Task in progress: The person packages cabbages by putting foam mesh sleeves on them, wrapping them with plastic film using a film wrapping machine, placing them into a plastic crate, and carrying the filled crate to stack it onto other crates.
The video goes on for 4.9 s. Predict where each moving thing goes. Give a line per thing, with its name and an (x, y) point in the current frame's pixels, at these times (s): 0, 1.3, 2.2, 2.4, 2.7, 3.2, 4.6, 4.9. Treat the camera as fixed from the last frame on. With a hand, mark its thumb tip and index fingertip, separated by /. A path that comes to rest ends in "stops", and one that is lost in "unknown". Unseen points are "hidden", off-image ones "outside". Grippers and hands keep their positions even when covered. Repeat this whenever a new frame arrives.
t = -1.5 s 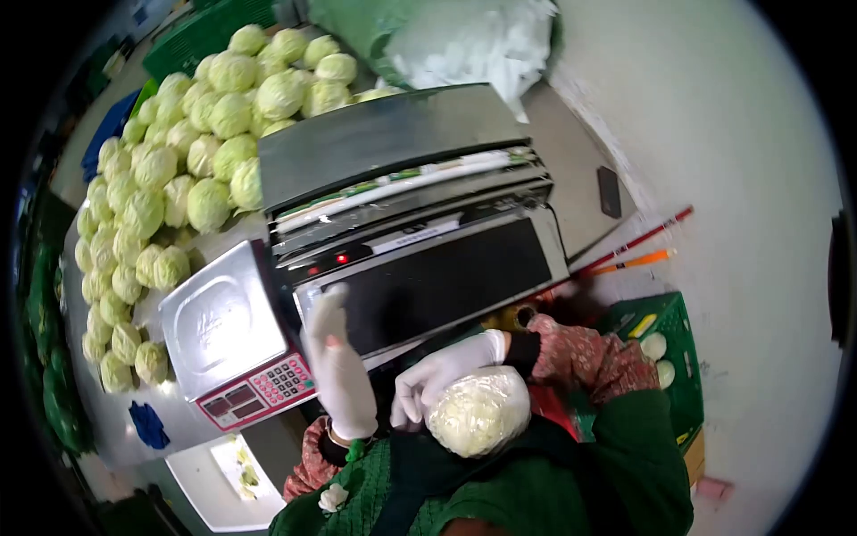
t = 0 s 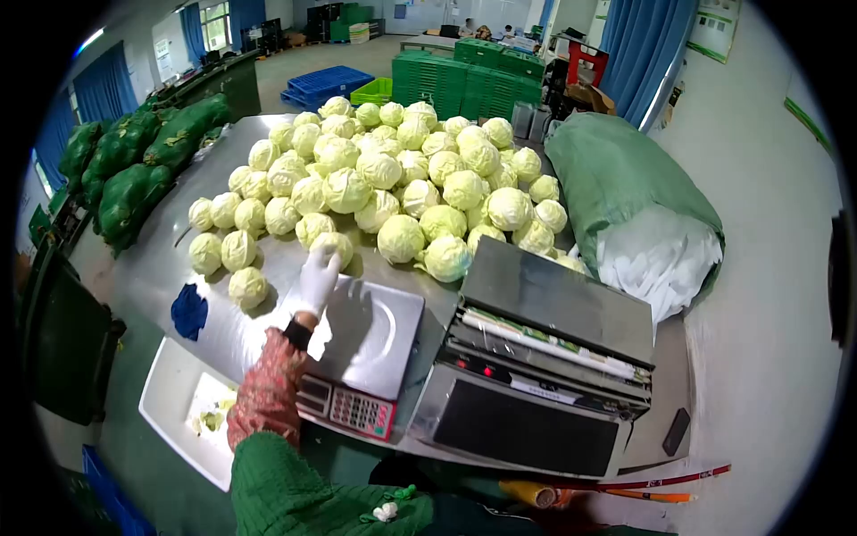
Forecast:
large pale green cabbage: (333, 251) (354, 330) (333, 329) stops
white foam mesh sleeve: hidden hidden (482, 389) (428, 416) (477, 406) (456, 448) (340, 368) (329, 322)
left hand: (345, 254)/(339, 240) (352, 363)/(355, 324) (390, 388)/(362, 353) (415, 392)/(418, 371) (462, 403)/(450, 391) (468, 386)/(481, 365) (297, 369)/(294, 377) (290, 317)/(305, 322)
right hand: (654, 518)/(646, 520) (657, 302)/(661, 304) (504, 429)/(504, 414) (462, 463)/(459, 446) (480, 398)/(483, 365) (482, 365)/(489, 360) (381, 340)/(382, 333) (356, 291)/(353, 287)

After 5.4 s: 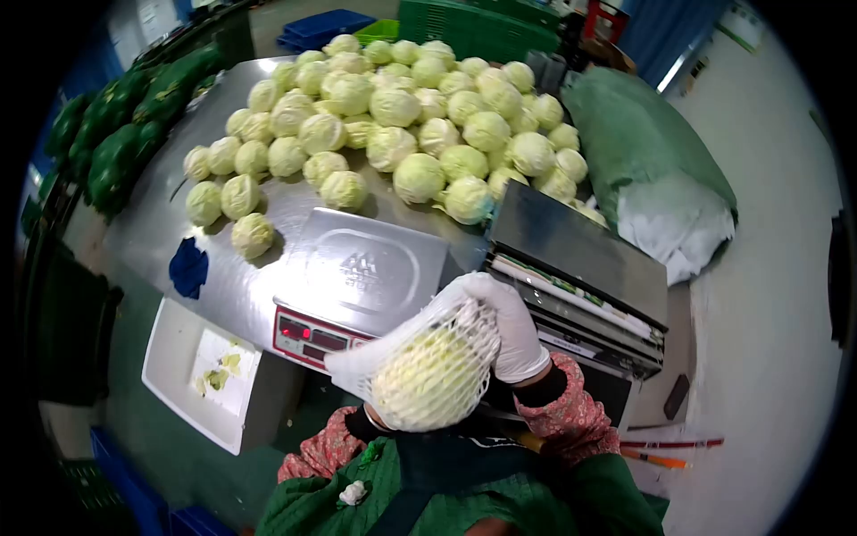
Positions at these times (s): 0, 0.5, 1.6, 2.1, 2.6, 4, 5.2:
large pale green cabbage: (426, 379) (593, 354) (623, 255) (623, 255) (624, 254) (514, 415) (513, 485)
white foam mesh sleeve: (420, 364) (589, 341) (618, 252) (618, 252) (617, 253) (509, 416) (508, 484)
clear plastic film sheet: hidden hidden (597, 303) (644, 267) (610, 268) (523, 409) (508, 484)
left hand: (402, 341)/(444, 329) (587, 319)/(590, 302) (505, 267)/(526, 260) (559, 190)/(566, 196) (590, 261)/(618, 222) (411, 402)/(416, 410) (522, 424)/(529, 394)
right hand: (473, 291)/(450, 299) (647, 324)/(616, 298) (656, 336)/(648, 321) (706, 313)/(702, 303) (626, 283)/(640, 240) (611, 362)/(607, 369) (500, 448)/(476, 437)

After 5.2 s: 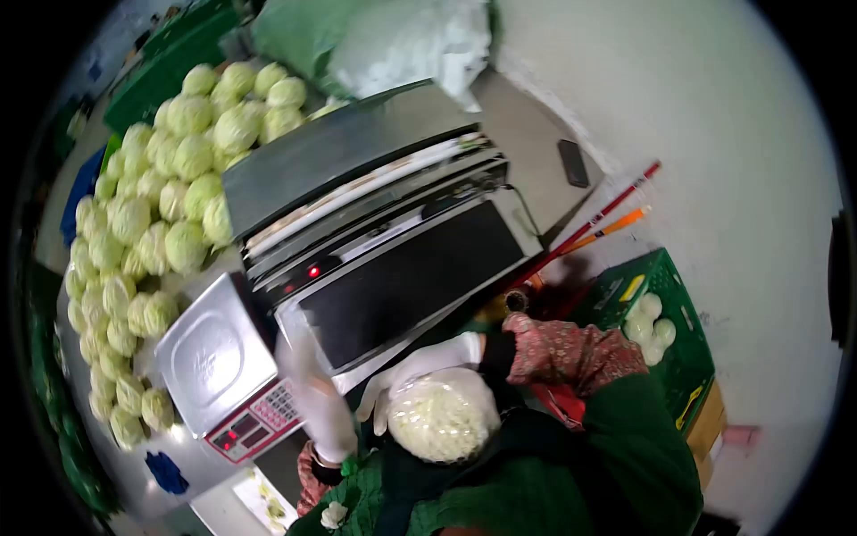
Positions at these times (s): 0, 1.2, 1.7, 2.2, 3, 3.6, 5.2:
pale green cabbage: (159, 312) (159, 312) (159, 312) (160, 302) (192, 372) (199, 369) (199, 369)
white foam mesh sleeve: hidden hidden hidden hidden hidden (445, 33) (277, 406)
left hand: (357, 378)/(345, 340) (513, 346)/(519, 339) (155, 370)/(159, 358) (165, 292)/(150, 287) (218, 387)/(187, 351) (261, 353)/(225, 329) (232, 425)/(252, 418)
right hand: (394, 395)/(370, 403) (673, 338)/(668, 337) (650, 241)/(649, 238) (555, 178)/(549, 170) (450, 80)/(455, 90) (463, 66)/(461, 66) (280, 352)/(284, 367)

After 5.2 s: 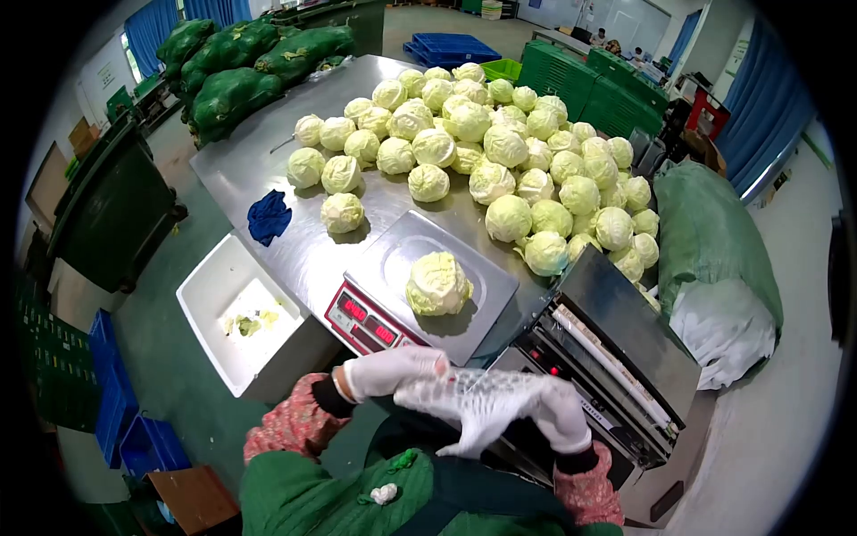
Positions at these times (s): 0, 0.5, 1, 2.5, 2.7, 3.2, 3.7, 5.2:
pale green cabbage: (438, 284) (438, 284) (438, 284) (438, 284) (438, 284) (438, 284) (438, 284) (589, 465)
small pale green cabbage: (341, 213) (346, 210) (375, 235) (386, 265) (386, 265) (386, 265) (386, 265) (548, 430)
white foam mesh sleeve: (479, 402) (522, 410) (510, 413) (544, 428) (567, 435) (519, 440) (413, 286) (568, 452)
left hand: (442, 361)/(450, 375) (348, 224)/(347, 186) (376, 251)/(362, 205) (523, 425)/(538, 414) (525, 454)/(535, 450) (460, 462)/(465, 460) (348, 247)/(346, 255) (521, 446)/(537, 456)
right hand: (535, 396)/(515, 398) (559, 377)/(549, 370) (558, 373)/(545, 367) (599, 427)/(580, 418) (635, 397)/(615, 392) (579, 388)/(579, 393) (484, 280)/(484, 280) (574, 500)/(576, 489)

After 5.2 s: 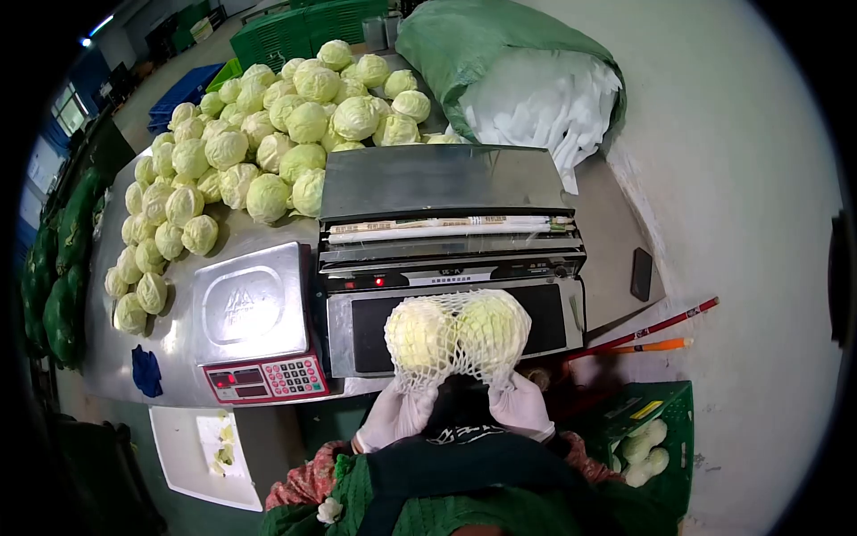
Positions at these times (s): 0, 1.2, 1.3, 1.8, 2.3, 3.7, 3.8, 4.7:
pale green cabbage: (490, 331) (450, 133) (445, 132) (437, 132) (426, 132) (434, 126) (443, 143) (430, 323)
small pale green cabbage: (419, 335) (434, 172) (439, 171) (443, 174) (435, 175) (440, 169) (451, 196) (456, 371)
white foam mesh sleeve: (455, 338) (444, 152) (445, 151) (442, 155) (434, 155) (440, 156) (450, 182) (446, 345)
clear plastic film sheet: hidden hidden hidden hidden hidden (440, 175) (451, 193) (451, 334)
left hand: (403, 371)/(425, 367) (446, 196)/(412, 150) (454, 194)/(415, 151) (444, 202)/(408, 160) (332, 227)/(339, 217) (421, 192)/(422, 123) (428, 225)/(429, 145) (345, 378)/(391, 392)
right hand: (512, 370)/(501, 361) (445, 121)/(437, 105) (437, 123)/(430, 105) (436, 117)/(428, 108) (516, 184)/(505, 179) (461, 189)/(458, 125) (480, 216)/(473, 145) (528, 345)/(517, 335)

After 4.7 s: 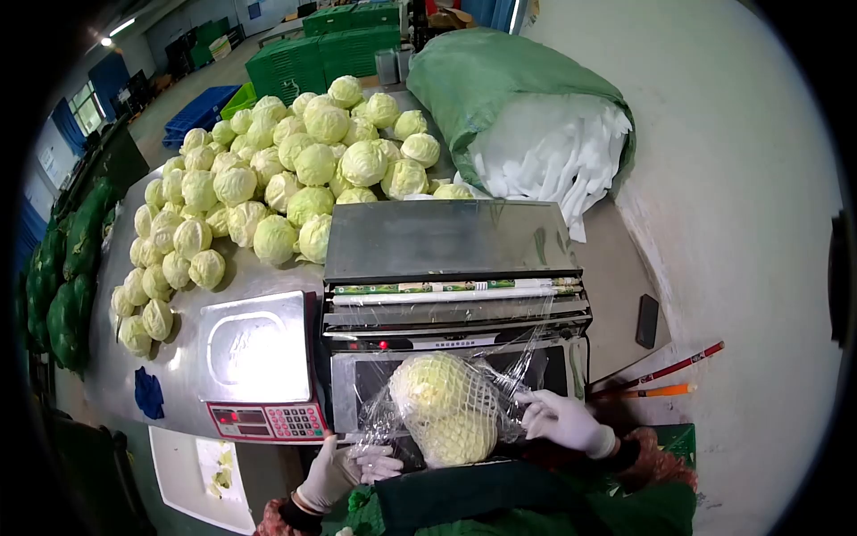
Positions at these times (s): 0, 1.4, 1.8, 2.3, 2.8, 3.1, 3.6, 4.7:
pale green cabbage: (431, 389) hidden hidden hidden (539, 523) outside outside outside
small pale green cabbage: (455, 431) (380, 502) (404, 502) (429, 495) (531, 482) (674, 508) (661, 535) (672, 528)
white foam mesh sleeve: (446, 409) (379, 504) (401, 504) (429, 496) (536, 500) (663, 524) outside (667, 535)
clear plastic film sheet: (451, 398) (387, 494) (401, 501) (429, 493) (535, 500) (662, 523) outside (666, 535)
green plastic crate: (669, 449) (669, 449) (669, 449) (669, 449) (669, 449) (669, 449) (669, 449) (675, 522)
left hand: (346, 435)/(391, 447) (368, 460)/(392, 454) (400, 453)/(427, 457) (371, 441)/(403, 416) (521, 445)/(550, 447) (643, 497)/(646, 490) (609, 500)/(604, 499) (659, 469)/(659, 460)
right hand: (527, 410)/(517, 399) (400, 395)/(401, 384) (342, 463)/(342, 461) (425, 455)/(399, 457) (540, 525)/(563, 472) outside/(669, 518) outside outside

